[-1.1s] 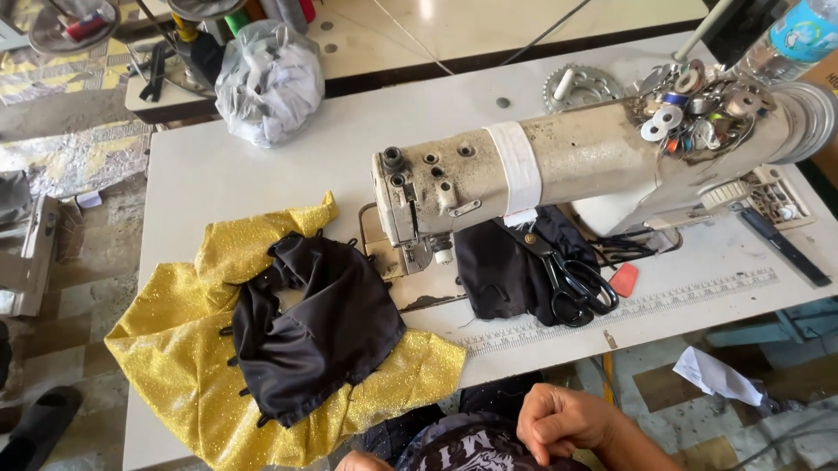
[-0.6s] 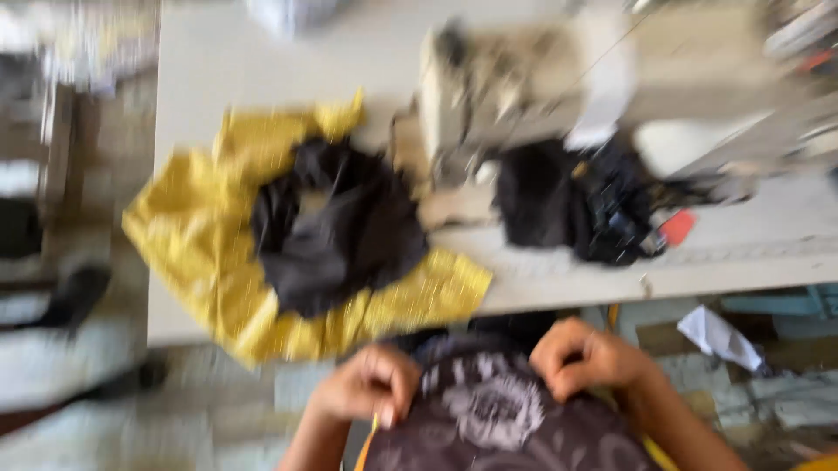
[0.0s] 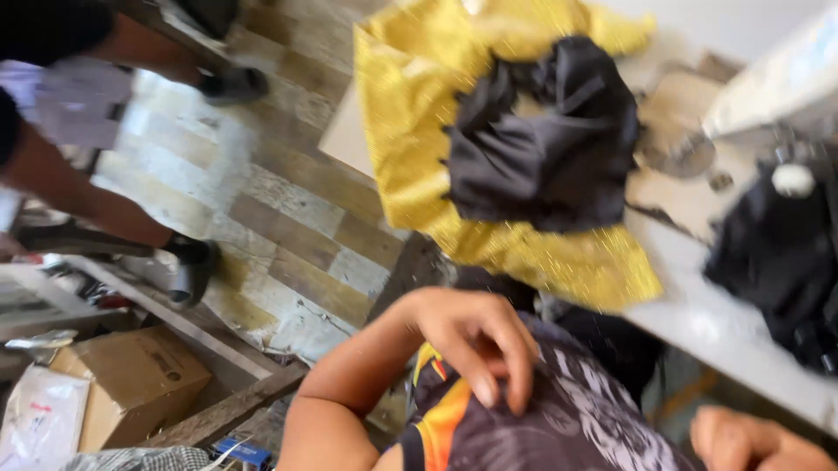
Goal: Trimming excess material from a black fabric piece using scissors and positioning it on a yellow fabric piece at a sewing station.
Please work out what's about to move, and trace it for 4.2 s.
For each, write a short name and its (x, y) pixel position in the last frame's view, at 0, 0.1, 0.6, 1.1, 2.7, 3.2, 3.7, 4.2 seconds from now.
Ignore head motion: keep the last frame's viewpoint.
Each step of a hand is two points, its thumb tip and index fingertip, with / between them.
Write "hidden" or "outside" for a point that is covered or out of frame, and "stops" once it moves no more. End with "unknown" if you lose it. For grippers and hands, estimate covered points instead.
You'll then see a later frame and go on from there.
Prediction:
left hand: (492, 395)/(517, 398) (496, 419)/(519, 415) (535, 358)/(539, 362) (574, 347)/(559, 351) unknown

